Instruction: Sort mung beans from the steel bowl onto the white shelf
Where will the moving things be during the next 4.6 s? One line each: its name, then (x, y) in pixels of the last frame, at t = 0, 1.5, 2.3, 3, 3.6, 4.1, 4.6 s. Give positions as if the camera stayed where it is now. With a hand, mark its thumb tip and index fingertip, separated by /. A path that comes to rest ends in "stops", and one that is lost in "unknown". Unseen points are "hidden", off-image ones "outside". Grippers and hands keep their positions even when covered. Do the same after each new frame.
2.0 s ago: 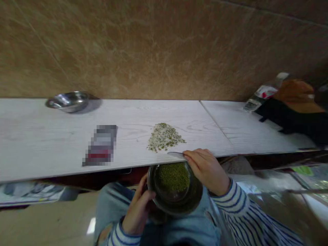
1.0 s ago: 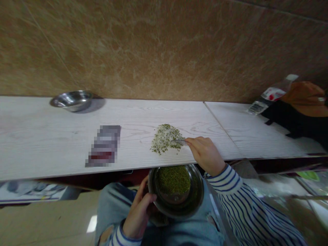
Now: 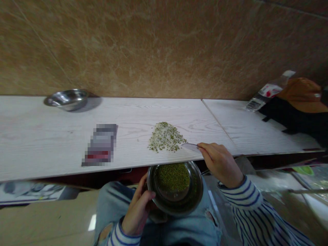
steel bowl of mung beans: (175, 187) (169, 192) (170, 192) (166, 190) (163, 189) (165, 189) (169, 192)
small metal knife: (193, 146) (187, 149) (183, 148) (184, 153) (183, 151) (181, 152) (171, 161)
left hand: (154, 190)/(151, 172) (148, 196)/(145, 176) (148, 198)/(144, 177) (146, 198)/(142, 177) (143, 198)/(139, 177) (144, 198)/(140, 176) (148, 201)/(144, 177)
right hand: (200, 151)/(196, 147) (194, 152)/(189, 148) (191, 149)/(185, 147) (192, 155)/(187, 151) (192, 153)/(187, 150) (190, 155)/(185, 151) (180, 166)/(173, 161)

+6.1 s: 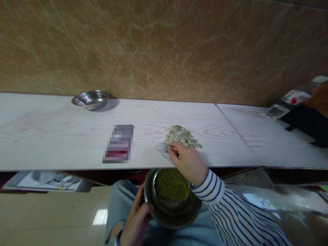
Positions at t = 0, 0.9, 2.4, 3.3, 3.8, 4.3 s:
steel bowl of mung beans: (173, 196) (177, 195) (181, 197) (178, 196) (176, 196) (169, 194)
small metal knife: (165, 146) (184, 136) (202, 160) (190, 160) (184, 155) (178, 156)
left hand: (151, 201)/(148, 180) (156, 200)/(153, 179) (161, 203)/(156, 181) (158, 201)/(153, 179) (155, 201)/(151, 179) (149, 200)/(145, 178)
right hand: (171, 149)/(168, 145) (189, 139)/(186, 137) (210, 166)/(206, 162) (199, 166)/(194, 162) (192, 160)/(188, 156) (185, 159)/(181, 156)

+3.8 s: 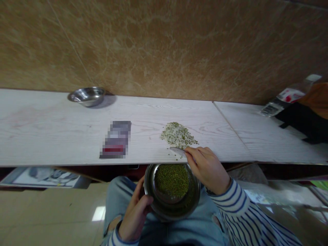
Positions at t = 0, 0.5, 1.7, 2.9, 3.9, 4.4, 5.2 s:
steel bowl of mung beans: (172, 190) (165, 188) (176, 189) (180, 190) (182, 191) (179, 191) (179, 190)
small metal knife: (180, 150) (174, 152) (181, 140) (191, 145) (201, 153) (200, 151) (198, 158)
left hand: (152, 195)/(148, 174) (146, 194)/(142, 173) (157, 192)/(152, 173) (160, 194)/(156, 173) (161, 195)/(157, 174) (158, 194)/(153, 175) (159, 194)/(154, 174)
right hand: (188, 155)/(184, 151) (181, 154)/(178, 151) (187, 140)/(183, 138) (197, 151)/(193, 147) (211, 157)/(206, 154) (209, 155)/(204, 152) (207, 164)/(201, 159)

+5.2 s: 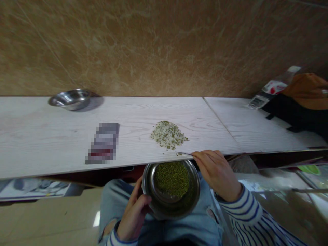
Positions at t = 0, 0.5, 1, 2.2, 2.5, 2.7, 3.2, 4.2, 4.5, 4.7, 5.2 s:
small metal knife: (188, 155) (184, 160) (181, 150) (174, 143) (176, 136) (178, 135) (177, 145) (190, 149) (186, 153) (185, 151) (180, 151)
left hand: (150, 195)/(146, 175) (151, 195)/(148, 174) (149, 194)/(146, 173) (142, 198)/(140, 177) (143, 196)/(141, 176) (144, 196)/(142, 176) (146, 196)/(143, 176) (149, 196)/(146, 174) stops
right hand: (196, 160)/(191, 156) (193, 166)/(187, 162) (187, 156)/(184, 152) (179, 146)/(176, 143) (182, 139)/(179, 135) (184, 138)/(181, 135) (184, 149)/(181, 145) (198, 155)/(194, 151) (194, 158)/(190, 154) (192, 156)/(187, 153) (187, 155)/(183, 152)

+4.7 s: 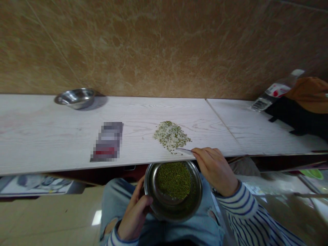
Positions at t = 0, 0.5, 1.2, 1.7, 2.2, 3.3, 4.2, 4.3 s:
small metal knife: (188, 151) (183, 151) (187, 151) (184, 153) (182, 152) (179, 159) (180, 139) (179, 139)
right hand: (195, 157)/(190, 153) (190, 156)/(186, 152) (194, 155)/(190, 152) (193, 158)/(188, 155) (190, 156)/(187, 152) (188, 163)/(184, 159) (186, 142)/(184, 138) (185, 141)/(183, 138)

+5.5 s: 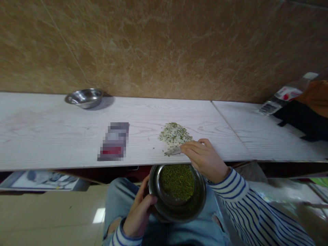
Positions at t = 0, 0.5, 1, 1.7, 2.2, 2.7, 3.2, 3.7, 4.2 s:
small metal knife: (176, 151) (190, 154) (194, 158) (193, 154) (190, 156) (192, 159) (192, 158) (191, 157) (189, 156)
right hand: (189, 153)/(179, 152) (199, 157)/(194, 153) (204, 163)/(198, 159) (201, 159)/(198, 155) (199, 161)/(193, 157) (202, 164)/(196, 160) (202, 164)/(196, 160) (202, 163)/(196, 159) (198, 161)/(193, 157)

